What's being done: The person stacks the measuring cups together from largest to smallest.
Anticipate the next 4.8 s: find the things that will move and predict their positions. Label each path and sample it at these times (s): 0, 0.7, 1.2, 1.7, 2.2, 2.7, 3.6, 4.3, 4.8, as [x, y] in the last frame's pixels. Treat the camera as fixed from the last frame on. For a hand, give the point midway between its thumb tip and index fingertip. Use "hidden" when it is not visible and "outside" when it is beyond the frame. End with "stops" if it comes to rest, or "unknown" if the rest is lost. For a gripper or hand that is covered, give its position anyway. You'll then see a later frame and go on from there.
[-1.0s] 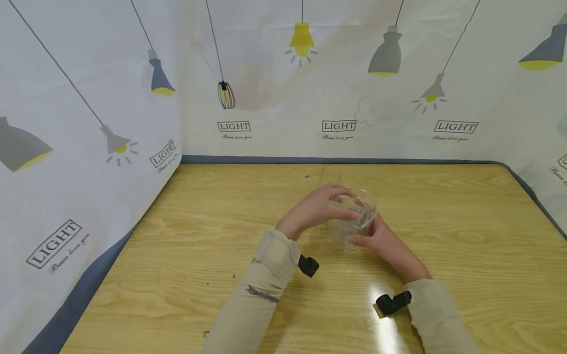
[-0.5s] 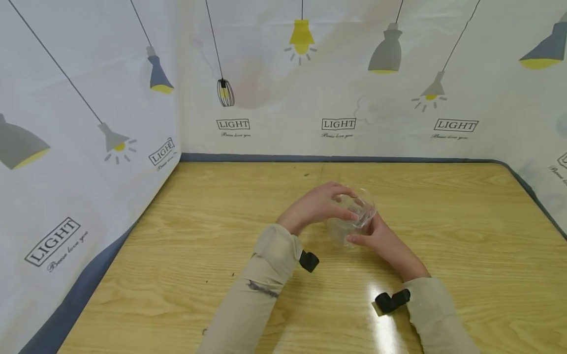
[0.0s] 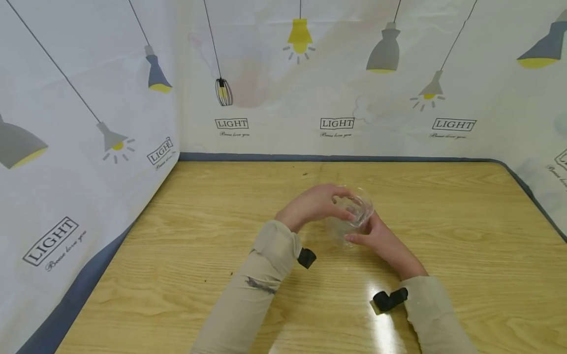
left hand: [352, 206] [348, 209] [343, 211] [344, 212] [344, 213] [347, 208] [352, 195] [348, 192] [341, 190]

